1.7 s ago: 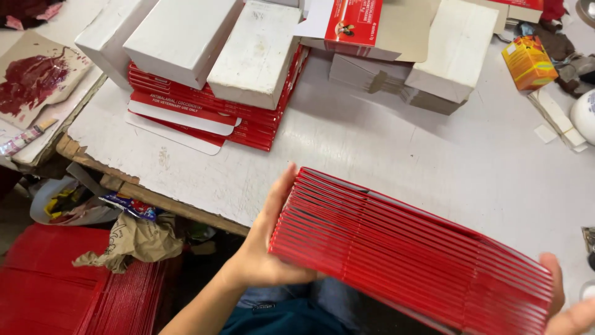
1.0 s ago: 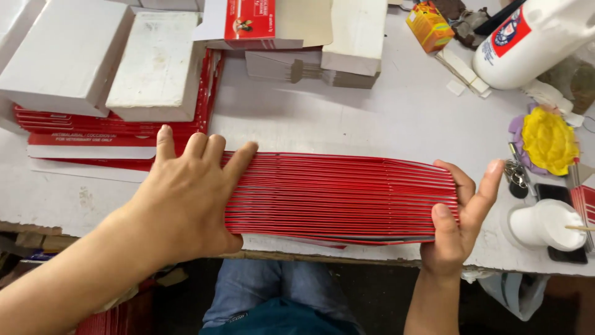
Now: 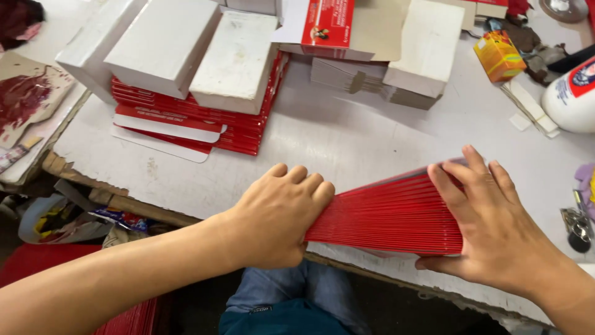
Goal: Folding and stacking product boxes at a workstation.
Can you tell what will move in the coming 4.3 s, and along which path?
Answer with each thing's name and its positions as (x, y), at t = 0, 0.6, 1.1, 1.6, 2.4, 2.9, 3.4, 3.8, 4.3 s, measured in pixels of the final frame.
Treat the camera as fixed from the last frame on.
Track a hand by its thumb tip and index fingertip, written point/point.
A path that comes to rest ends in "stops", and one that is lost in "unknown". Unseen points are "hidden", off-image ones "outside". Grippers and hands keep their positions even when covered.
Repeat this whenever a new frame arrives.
stack of flat red cartons: (381, 214) (388, 218) (386, 194) (359, 188) (365, 200) (364, 205) (363, 211) (362, 214) (363, 219)
left hand: (292, 240)/(315, 197) (296, 229)/(314, 187) (314, 185)/(328, 145) (330, 161)/(332, 148) (340, 165)/(336, 143) (340, 184)/(340, 155) (322, 181)/(284, 136) (318, 182)/(294, 146) (315, 182)/(288, 142)
right hand: (420, 268)/(438, 164) (423, 256)/(464, 176) (438, 220)/(459, 131) (406, 171)/(422, 133) (410, 179)/(425, 155) (407, 197)/(419, 170) (419, 212)/(473, 185) (419, 211)/(474, 193) (435, 222)/(460, 195)

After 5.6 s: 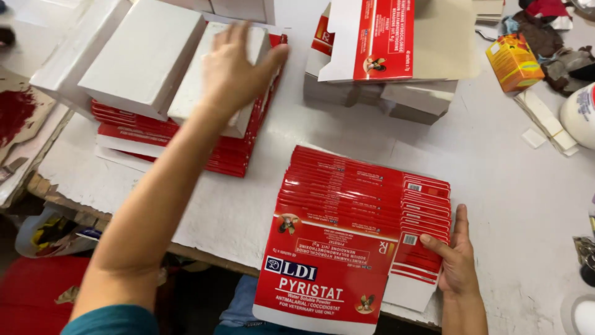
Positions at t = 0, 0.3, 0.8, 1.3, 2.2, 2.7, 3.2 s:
stained white block: (221, 79) (223, 77) (198, 74) (101, 183) (141, 189) stops
clean white block: (144, 58) (144, 58) (144, 58) (144, 58) (144, 58) (146, 67) (156, 79)
left hand: (293, 56)/(252, 23) (259, 93)/(202, 40) (221, 102)/(154, 60) (90, 188)/(79, 181) (95, 137)/(35, 127) (186, 72)/(136, 36) (183, 84)/(177, 71)
right hand: (425, 236)/(459, 208) (426, 235)/(459, 207) (424, 233)/(456, 205) (424, 233)/(453, 205) (426, 239)/(458, 210) (428, 244)/(461, 214) (429, 250)/(464, 220)

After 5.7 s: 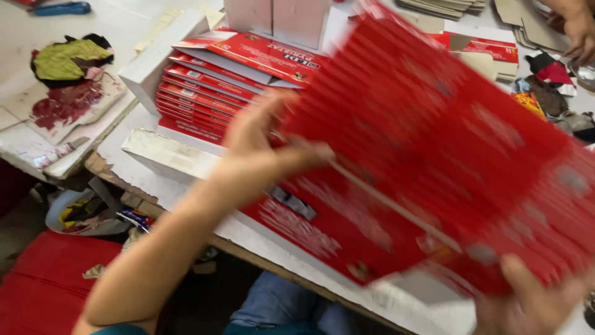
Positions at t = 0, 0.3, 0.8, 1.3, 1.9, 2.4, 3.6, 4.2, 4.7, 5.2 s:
stack of flat red cartons: (428, 163) (268, 70) (253, 75) (252, 85) (259, 86) (263, 90) (250, 82) (258, 80) stops
stained white block: (177, 156) (177, 156) (177, 156) (177, 156) (177, 156) (177, 156) (177, 156) (201, 155) (192, 61) (230, 47)
clean white block: hidden (308, 210) (308, 210) (308, 210) (319, 202) (339, 228) (310, 65) (311, 54) stops
left hand: (325, 153)/(315, 107) (209, 11)/(203, 5) (223, 35)/(194, 8) (258, 47)/(245, 27) (262, 53)/(249, 32) (267, 54)/(254, 33) (257, 51)/(243, 25) (210, 179)/(202, 135) (168, 58)/(140, 71) (230, 22)/(210, 23)

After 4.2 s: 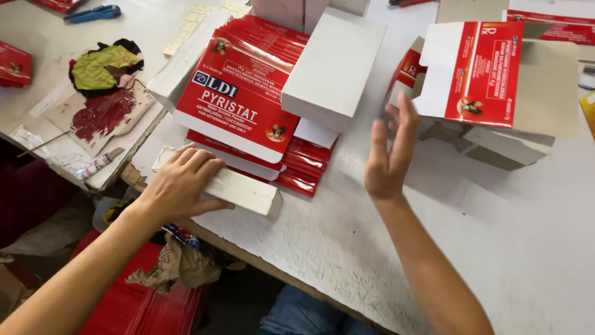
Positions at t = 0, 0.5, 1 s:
stained white block: (219, 183) (199, 91) (240, 55)
left hand: (230, 210)/(219, 163) (170, 100)/(144, 112) (239, 28)/(218, 31)
right hand: (379, 125)/(402, 94) (383, 190)/(387, 176) (378, 192)/(380, 179)

